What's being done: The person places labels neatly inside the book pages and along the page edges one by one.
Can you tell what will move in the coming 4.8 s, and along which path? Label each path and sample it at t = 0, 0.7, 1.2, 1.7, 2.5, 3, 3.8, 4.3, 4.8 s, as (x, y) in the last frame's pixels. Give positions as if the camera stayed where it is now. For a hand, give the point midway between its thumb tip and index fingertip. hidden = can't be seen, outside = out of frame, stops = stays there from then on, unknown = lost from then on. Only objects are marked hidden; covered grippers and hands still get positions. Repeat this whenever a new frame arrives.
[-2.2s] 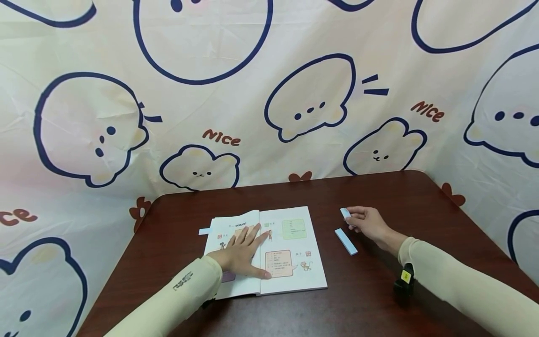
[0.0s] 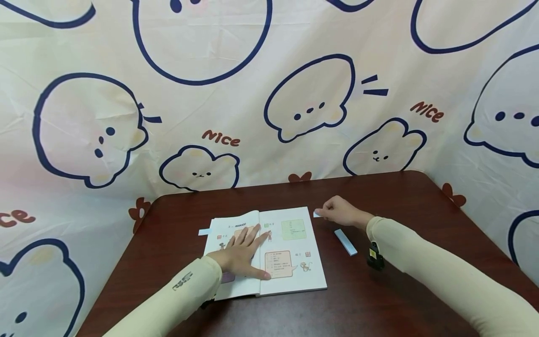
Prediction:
light blue sticky label: (318, 213) (307, 212) (304, 212) (303, 212) (300, 214) stops
right hand: (316, 216) (306, 215) (302, 216) (301, 215) (298, 217) stops

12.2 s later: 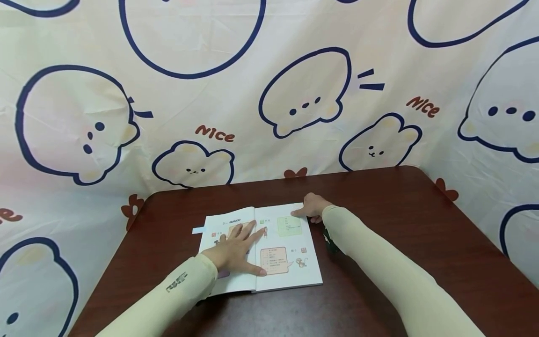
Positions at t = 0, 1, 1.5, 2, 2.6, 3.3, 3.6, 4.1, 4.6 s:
right hand: (293, 213) (298, 212) (299, 212) (301, 213) (304, 208) (307, 203) (306, 202) (304, 209) (310, 218)

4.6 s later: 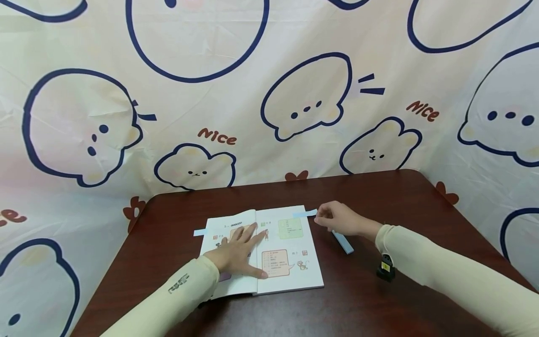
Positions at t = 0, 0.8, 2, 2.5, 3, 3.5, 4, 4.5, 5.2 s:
right hand: (311, 221) (332, 226) (336, 238) (335, 240) (335, 237) (332, 235) (332, 240) (329, 233) (333, 230)

